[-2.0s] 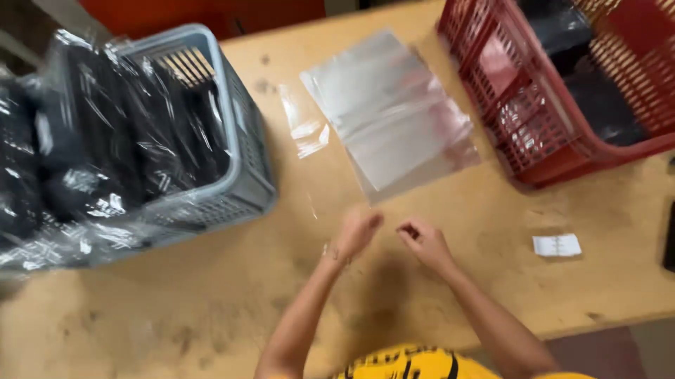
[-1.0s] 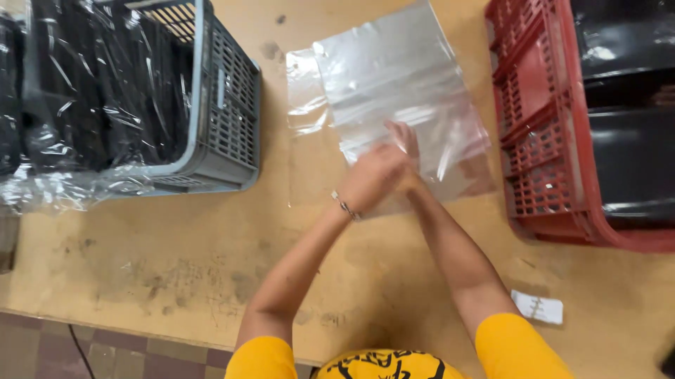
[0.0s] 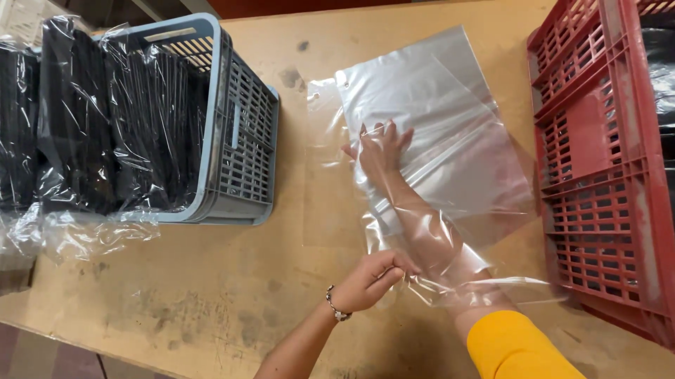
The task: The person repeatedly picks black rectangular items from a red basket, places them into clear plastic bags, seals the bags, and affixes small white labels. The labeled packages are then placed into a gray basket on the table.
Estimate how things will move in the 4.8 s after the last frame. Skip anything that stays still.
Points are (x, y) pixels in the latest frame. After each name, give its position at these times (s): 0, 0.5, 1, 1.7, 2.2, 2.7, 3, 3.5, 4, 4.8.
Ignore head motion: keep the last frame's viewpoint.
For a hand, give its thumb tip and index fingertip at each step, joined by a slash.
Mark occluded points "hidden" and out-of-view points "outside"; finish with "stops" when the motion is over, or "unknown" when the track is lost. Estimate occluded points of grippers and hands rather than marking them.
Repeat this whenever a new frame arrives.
clear plastic bag: (448, 211) (444, 219) (351, 271) (277, 321) (282, 331) stops
bundle of folded black bags: (660, 74) (660, 74) (660, 74) (660, 74) (660, 74) (660, 74) (646, 70) (615, 71) (631, 71) outside
red plastic basket: (610, 163) (610, 163) (610, 163) (610, 163) (610, 163) (668, 131) outside outside outside outside
left hand: (402, 269)/(411, 276) (397, 295)/(401, 299) (324, 333)/(324, 327) (298, 374)/(284, 340) (334, 326)/(319, 298) outside (590, 113)/(557, 109) (587, 74)/(526, 88) (595, 83)/(538, 104) outside
right hand: (342, 148)/(362, 134) (357, 141)/(362, 136) (436, 248)/(402, 251) (332, 297)/(336, 282) outside outside outside outside outside outside

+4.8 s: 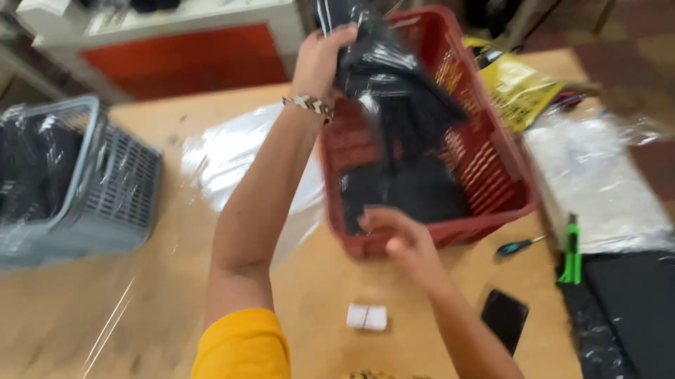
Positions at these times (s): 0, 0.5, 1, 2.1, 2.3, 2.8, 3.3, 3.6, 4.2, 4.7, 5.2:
bundle of folded black bags: (390, 79) (233, 293) (295, 274) (274, 284) (274, 283) (276, 283) (274, 284) (271, 283) (274, 278) (281, 269) (276, 280)
left hand: (356, 33)/(354, 33) (207, 364)/(189, 320) (288, 376)/(286, 372) (240, 332)/(237, 348) (244, 344)/(240, 348) (246, 350)/(238, 351) (239, 314)/(241, 304) (243, 321)/(234, 312) (245, 330)/(240, 330) (247, 325)/(244, 334) (249, 321)/(244, 325)
right hand: (392, 244)/(371, 207) (316, 320)/(305, 260) (316, 250)/(327, 247) (314, 307)/(330, 308) (322, 308)/(340, 315) (316, 316)/(331, 324) (307, 306)/(319, 297) (309, 311)/(328, 293) (302, 314)/(332, 316) (309, 305)/(329, 302) (299, 306)/(325, 303)

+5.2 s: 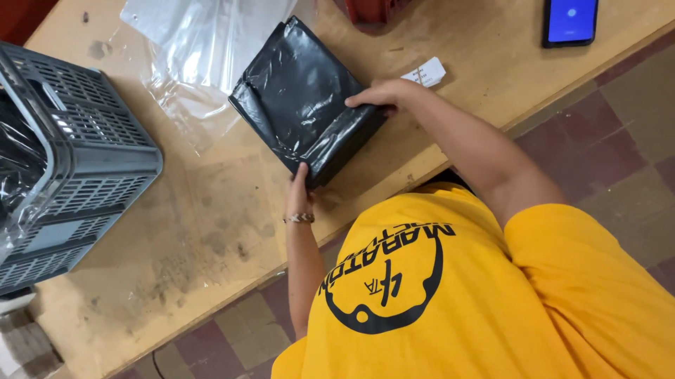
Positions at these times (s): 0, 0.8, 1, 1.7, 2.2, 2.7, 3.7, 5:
clear plastic bag: (227, 221) (227, 221) (227, 221) (227, 221) (227, 221) (227, 221) (217, 218) (253, 162)
bundle of folded black bags: (306, 102) (307, 104) (305, 108) (301, 112) (301, 119) (323, 139) (327, 155) (327, 155)
left hand: (306, 162)/(304, 172) (314, 171)/(303, 176) (304, 169)/(299, 177) (310, 172)/(283, 178) (302, 173)/(299, 186) (320, 206)/(320, 209) (240, 231)/(221, 216) (168, 182)/(162, 179)
right hand: (344, 107)/(366, 99) (351, 112)/(373, 97) (352, 118)/(373, 117) (573, 49)/(567, 20) (399, 103)/(390, 75) (356, 146)/(372, 123) (220, 204)/(226, 193) (264, 99)/(265, 92)

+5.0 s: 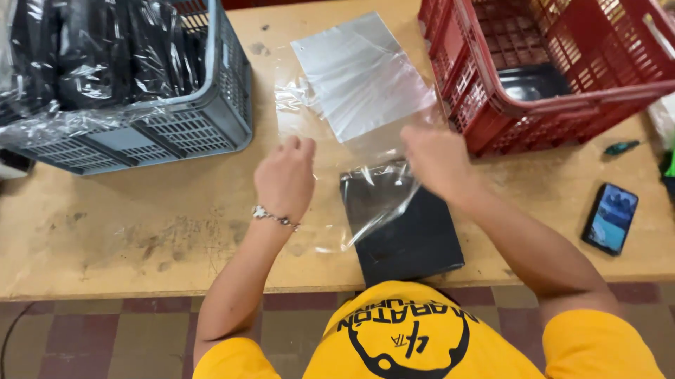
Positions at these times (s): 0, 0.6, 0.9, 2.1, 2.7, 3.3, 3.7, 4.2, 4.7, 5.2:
clear plastic bag: (359, 189) (396, 181) (399, 158) (372, 161) (375, 160) (373, 159) (375, 179) (375, 169) (378, 178) (389, 216)
left hand: (306, 163)/(306, 157) (310, 183)/(296, 187) (340, 164)/(330, 166) (339, 190)/(336, 191) (341, 196)/(342, 194) (349, 190)/(338, 192) (341, 205)/(337, 215) (348, 207)/(351, 200) (342, 222)/(340, 227) (355, 282)/(353, 284)
right hand: (410, 153)/(415, 149) (474, 136)/(501, 156) (474, 94)/(491, 100) (407, 173)/(402, 168) (422, 167)/(420, 165) (414, 171)/(428, 168) (426, 170)/(434, 180) (426, 187)/(420, 187) (433, 187)/(434, 191) (453, 238)/(447, 239)

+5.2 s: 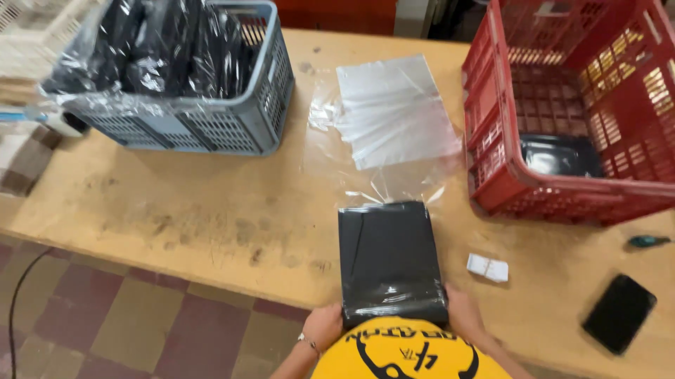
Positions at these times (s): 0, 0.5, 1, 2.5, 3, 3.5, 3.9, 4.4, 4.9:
clear plastic bag: (390, 253) (370, 203) (371, 208) (377, 237) (377, 237) (377, 237) (377, 237) (371, 232) (371, 239)
bundle of folded black bags: (390, 263) (373, 216) (365, 202) (372, 226) (372, 226) (372, 226) (372, 226) (367, 226) (367, 230)
banded stack of white labels: (487, 267) (487, 267) (487, 267) (518, 280) (520, 282) (511, 286) (536, 285) (519, 280) (519, 280)
single white label: hidden hidden hidden hidden hidden (539, 264) (501, 288) (460, 326) (363, 239)
left hand: (340, 309)/(338, 311) (296, 170)/(293, 183) (332, 265)/(324, 281) (516, 275)/(517, 260) (521, 280)/(519, 276) (497, 263)/(496, 261) (469, 286)/(465, 285) (386, 299)/(383, 299) (405, 324)/(392, 328)
right hand: (446, 291)/(440, 291) (474, 146)/(481, 149) (451, 195)/(449, 191) (512, 280)/(525, 275) (516, 284)/(532, 278) (510, 287)/(528, 277) (493, 289)/(497, 276) (452, 326)/(451, 322) (368, 230)/(366, 218)

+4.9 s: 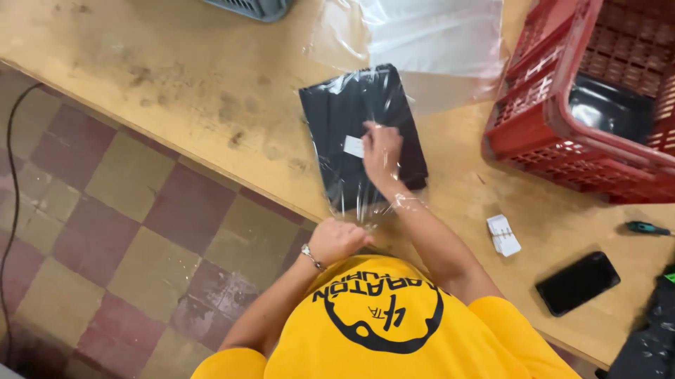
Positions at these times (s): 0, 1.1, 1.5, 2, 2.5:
clear plastic bag: (364, 147) (359, 157) (287, 176) (133, 88) (59, 21)
bundle of folded black bags: (363, 137) (359, 145) (288, 166) (140, 77) (63, 9)
single white label: (355, 146) (348, 145) (274, 166) (122, 71) (51, 8)
left hand: (372, 240)/(360, 240) (338, 184)/(332, 183) (268, 212)/(270, 210) (115, 122)/(103, 125) (103, 65)/(76, 51)
right hand: (364, 140)/(366, 126) (396, 147)/(396, 157) (321, 183)/(328, 175) (170, 102)/(191, 96) (190, 73)/(201, 75)

